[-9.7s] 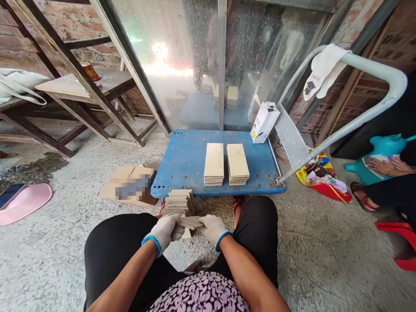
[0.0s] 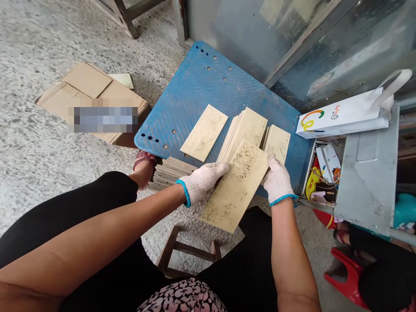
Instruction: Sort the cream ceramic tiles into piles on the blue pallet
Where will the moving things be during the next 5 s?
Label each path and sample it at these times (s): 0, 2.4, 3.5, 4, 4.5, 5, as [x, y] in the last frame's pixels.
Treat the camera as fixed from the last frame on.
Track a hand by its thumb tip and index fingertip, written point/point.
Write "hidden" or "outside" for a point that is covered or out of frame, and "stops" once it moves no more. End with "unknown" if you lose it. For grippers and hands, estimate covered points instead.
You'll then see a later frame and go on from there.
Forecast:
speckled cream ceramic tile: [235, 186] [219, 128] stops
left hand: [231, 167]/[227, 176] [201, 124]/[199, 126] [216, 145]/[196, 120] [216, 145]/[196, 122] stops

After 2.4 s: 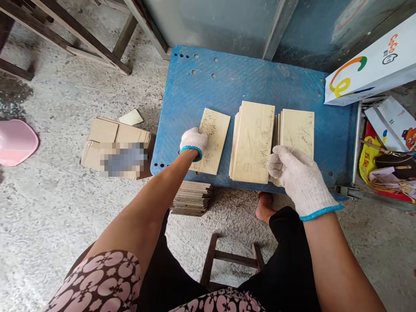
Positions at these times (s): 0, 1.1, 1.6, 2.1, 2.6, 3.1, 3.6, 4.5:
left hand: [203, 135]/[203, 136] [225, 151]/[197, 132] [225, 150]/[197, 134] [223, 149]/[196, 136] [222, 151]/[196, 137] [224, 150]/[198, 138] [223, 140]/[197, 120] [225, 140]/[204, 119]
right hand: [277, 149]/[276, 153] [279, 151]/[274, 156] [276, 152]/[272, 157] [276, 152]/[273, 158] [273, 153]/[270, 159] [272, 154]/[269, 160] [271, 154]/[266, 161] [267, 154]/[263, 160]

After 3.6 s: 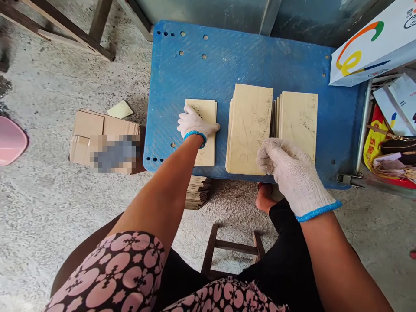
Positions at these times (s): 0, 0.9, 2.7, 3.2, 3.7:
speckled cream ceramic tile: [200, 132] [204, 130] [205, 139] stops
cream ceramic tile: hidden hidden hidden [188, 205] [176, 220]
right hand: [268, 143]/[263, 151] [263, 144]/[259, 150] [247, 167]/[249, 179] [235, 165]/[236, 174] [249, 159]/[250, 172]

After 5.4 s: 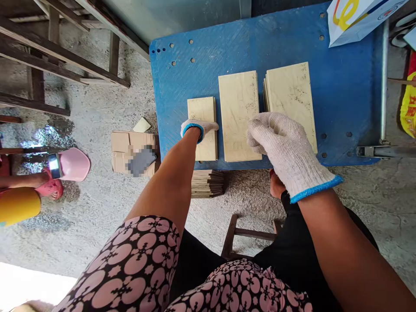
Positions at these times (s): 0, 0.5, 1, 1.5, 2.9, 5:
left hand: [219, 128]/[201, 123] [220, 124]/[201, 122] [211, 127]/[183, 114] unknown
right hand: [249, 121]/[250, 133] [246, 124]/[247, 136] [245, 122]/[245, 135] [239, 130]/[245, 147] [226, 140]/[228, 151] [255, 120]/[258, 131]

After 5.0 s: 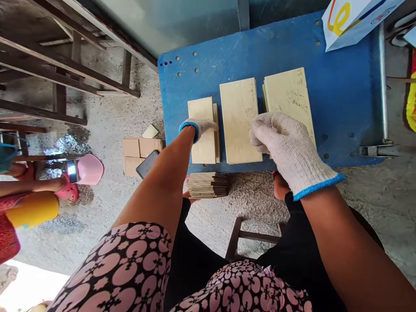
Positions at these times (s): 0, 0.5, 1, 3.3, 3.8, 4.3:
cream ceramic tile: hidden hidden [207, 132] [180, 138] stops
cream ceramic tile: hidden hidden hidden [218, 210] [214, 204] [199, 198]
right hand: [252, 123]/[255, 133] [248, 125]/[250, 135] [242, 128]/[246, 138] [218, 215]/[218, 209] [213, 206]/[214, 203] [207, 167]/[217, 164]

